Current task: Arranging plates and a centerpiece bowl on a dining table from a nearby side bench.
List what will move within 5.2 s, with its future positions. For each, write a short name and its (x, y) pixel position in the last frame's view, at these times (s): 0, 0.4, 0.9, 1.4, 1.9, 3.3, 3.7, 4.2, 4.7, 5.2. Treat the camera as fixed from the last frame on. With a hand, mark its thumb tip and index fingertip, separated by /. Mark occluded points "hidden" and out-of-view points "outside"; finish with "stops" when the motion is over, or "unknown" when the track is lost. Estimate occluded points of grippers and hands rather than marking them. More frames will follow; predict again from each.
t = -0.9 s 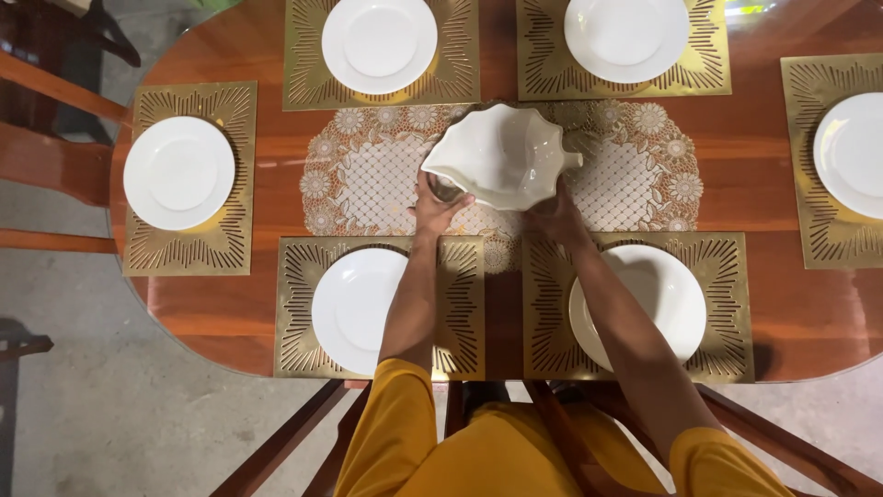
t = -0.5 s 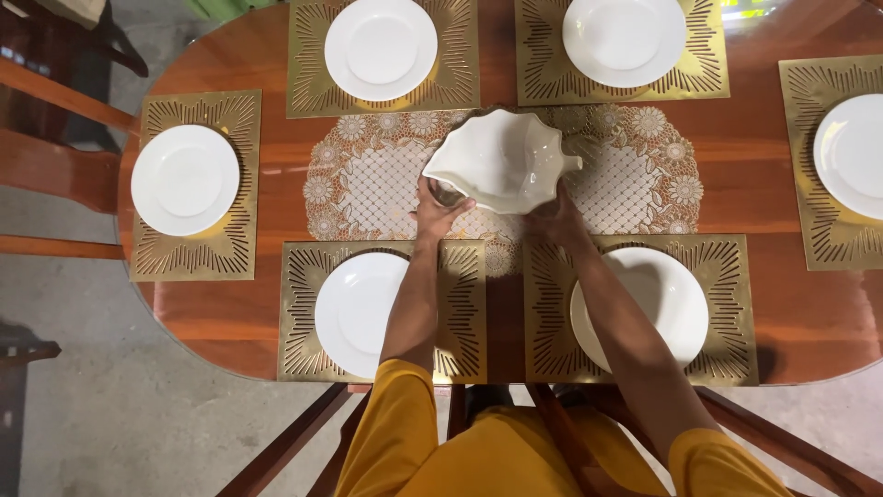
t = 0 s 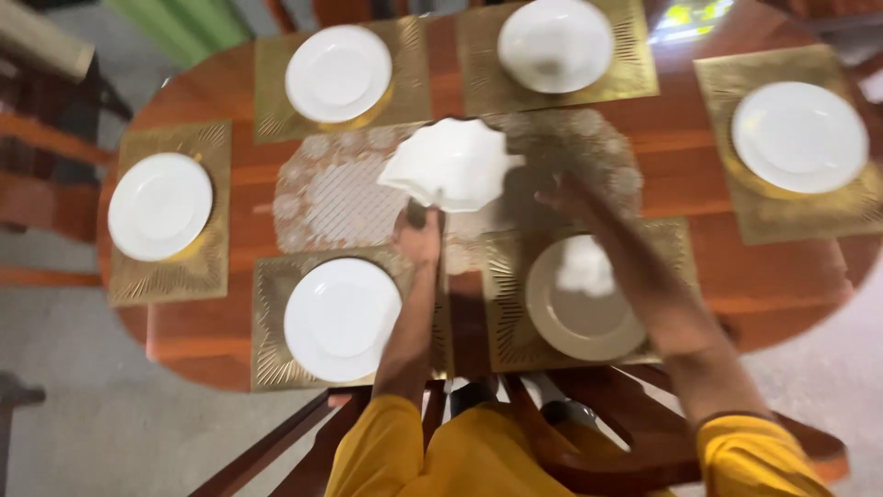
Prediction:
left hand: (438, 204)/(406, 206) (653, 243)/(638, 196) outside outside outside outside outside outside outside outside
right hand: (534, 191)/(561, 158) (762, 217)/(781, 177) outside outside outside outside outside outside outside outside

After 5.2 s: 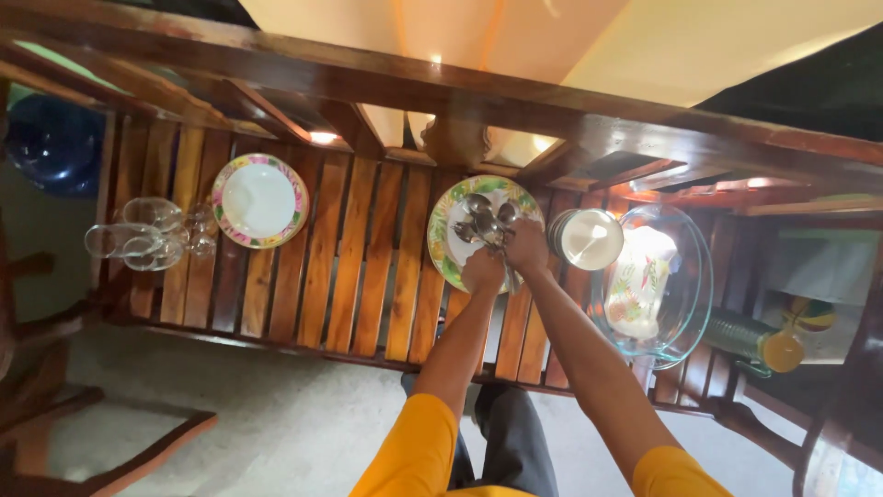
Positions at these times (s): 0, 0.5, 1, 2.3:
metal spoon: hidden (501, 235) (413, 346) outside
metal fork: hidden (464, 245) (389, 341) hidden
left hand: (501, 250)/(492, 255) (474, 248)/(471, 245) (423, 352)/(425, 354) outside
right hand: (507, 232)/(513, 226) (515, 240)/(517, 236) (443, 375)/(444, 369) outside

